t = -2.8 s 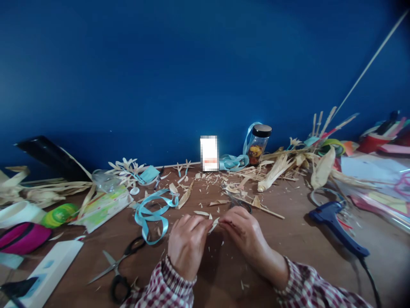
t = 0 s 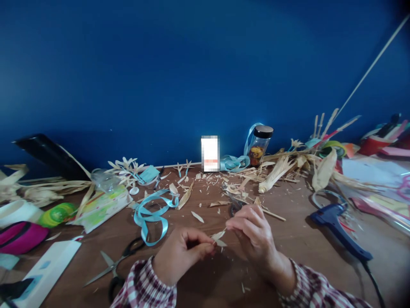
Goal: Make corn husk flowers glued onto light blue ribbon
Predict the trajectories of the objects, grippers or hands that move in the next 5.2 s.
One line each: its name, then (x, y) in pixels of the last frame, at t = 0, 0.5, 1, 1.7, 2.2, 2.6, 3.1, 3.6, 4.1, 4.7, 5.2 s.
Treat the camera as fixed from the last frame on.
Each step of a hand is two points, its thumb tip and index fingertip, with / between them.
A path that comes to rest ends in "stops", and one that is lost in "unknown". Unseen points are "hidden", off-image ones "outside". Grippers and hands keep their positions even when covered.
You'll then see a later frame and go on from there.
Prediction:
thin corn husk strip: (220, 234) (224, 235) (219, 230) (219, 227) (217, 227) (209, 214) (212, 214) (214, 215) (216, 216) (225, 218) (218, 220)
left hand: (215, 246)/(216, 252) (224, 245)/(229, 244) (214, 235)/(221, 225) (214, 235)/(211, 236) (214, 227)/(216, 226) (217, 232)/(212, 220) (215, 228)/(204, 206) (212, 231)/(206, 206) (211, 234)/(206, 214) (214, 233)/(217, 230) (218, 233)/(218, 238)
right hand: (234, 225)/(228, 228) (228, 226)/(227, 236) (221, 228)/(218, 235) (221, 226)/(223, 233) (226, 229)/(224, 232) (223, 229)/(223, 236) (221, 231)/(220, 238) (220, 233)/(218, 238) (219, 236)/(219, 240) (219, 232)/(219, 236) (220, 227)/(221, 235)

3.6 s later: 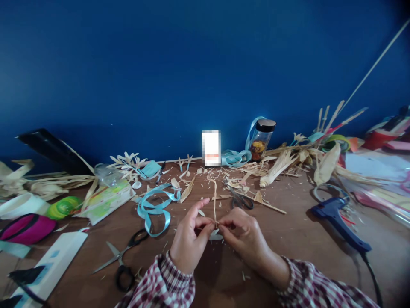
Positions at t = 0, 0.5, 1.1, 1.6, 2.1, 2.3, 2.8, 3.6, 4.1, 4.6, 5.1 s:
thin corn husk strip: (215, 208) (217, 209) (226, 211) (220, 212) (211, 204) (212, 213) (218, 217) (220, 217) stops
left hand: (214, 223)/(207, 199) (213, 225)/(208, 207) (215, 224)/(218, 222) (219, 225)/(220, 230) (167, 203)/(164, 192) (208, 218)/(208, 199) (213, 219)/(217, 224) (214, 221)/(219, 221) (215, 222)/(217, 218) stops
right hand: (221, 225)/(219, 230) (220, 227)/(220, 231) (221, 224)/(221, 228) (221, 219)/(223, 226) (231, 208)/(231, 212) (227, 215)/(226, 219) (227, 215)/(220, 213) (231, 210)/(227, 214) (231, 211)/(228, 215) (231, 210)/(228, 214) (233, 208)/(229, 207)

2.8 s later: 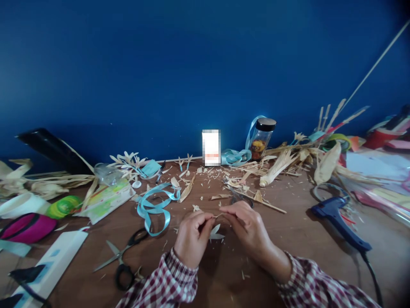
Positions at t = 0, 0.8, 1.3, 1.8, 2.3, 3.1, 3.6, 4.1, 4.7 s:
right hand: (227, 214)/(220, 212) (230, 209)/(227, 213) (231, 210)/(227, 214) (231, 209)/(228, 213) (233, 207)/(228, 207) (225, 218)/(223, 219) (225, 220)/(221, 221) (226, 220)/(222, 223) (229, 213)/(226, 217)

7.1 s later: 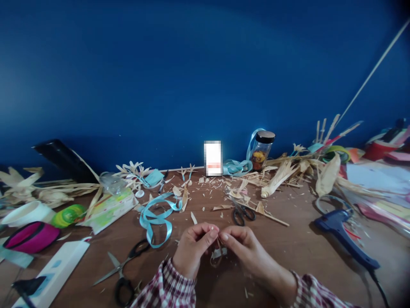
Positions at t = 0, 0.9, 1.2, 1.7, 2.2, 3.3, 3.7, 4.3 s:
thin corn husk strip: (218, 244) (224, 258) (226, 257) (213, 240) (188, 227) (213, 270) (214, 254) (220, 259)
left hand: (218, 231)/(218, 235) (218, 232)/(219, 239) (221, 233)/(225, 237) (199, 215)/(198, 217) (175, 203)/(173, 204) (223, 237)/(223, 244) (221, 232)/(225, 236) (224, 236)/(227, 238)
right hand: (222, 236)/(218, 249) (221, 245)/(219, 257) (222, 243)/(221, 256) (219, 250)/(220, 258) (224, 264)/(227, 269) (220, 229)/(218, 234) (223, 223)/(221, 228) (225, 224)/(222, 228)

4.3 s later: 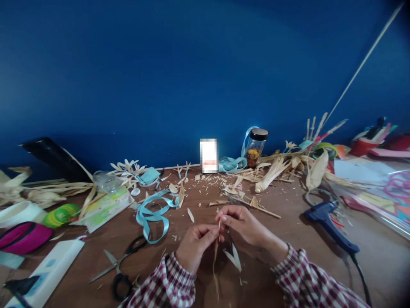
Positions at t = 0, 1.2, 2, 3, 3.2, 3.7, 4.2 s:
thin corn husk strip: (216, 250) (218, 246) (222, 240) (220, 246) (219, 243) (219, 242) (220, 246)
left hand: (219, 228)/(223, 231) (226, 246)/(215, 244) (223, 234)/(223, 236) (221, 229)/(220, 234) (221, 229)/(220, 231) (218, 226)/(218, 232) (220, 228)/(219, 236)
right hand: (220, 217)/(217, 221) (220, 226)/(218, 234) (221, 218)/(220, 225) (219, 222)/(217, 224) (218, 220)/(219, 223) (218, 222)/(218, 223) (221, 223)/(221, 221)

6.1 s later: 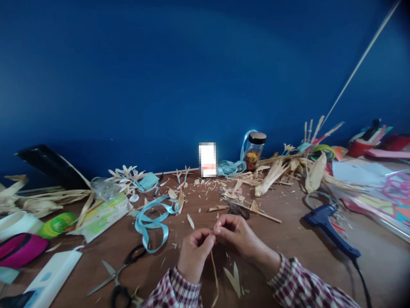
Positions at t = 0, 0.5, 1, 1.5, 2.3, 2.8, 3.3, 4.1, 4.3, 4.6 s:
thin corn husk strip: (214, 265) (215, 266) (209, 254) (209, 250) (213, 256) (218, 267) (218, 257) (216, 256) (212, 259) (212, 260)
left hand: (217, 234)/(217, 239) (217, 235)/(215, 243) (207, 225)/(206, 231) (205, 225)/(205, 232) (209, 229)/(208, 233) (215, 237)/(217, 238) (217, 237)/(218, 236) (214, 238)/(214, 237) stops
right hand: (215, 230)/(218, 233) (217, 224)/(218, 231) (231, 208)/(228, 205) (242, 211)/(238, 208) (234, 223)/(228, 220) (224, 232)/(217, 226) (225, 229)/(222, 234) (223, 227)/(221, 232) (228, 222)/(225, 221) (242, 215)/(242, 218)

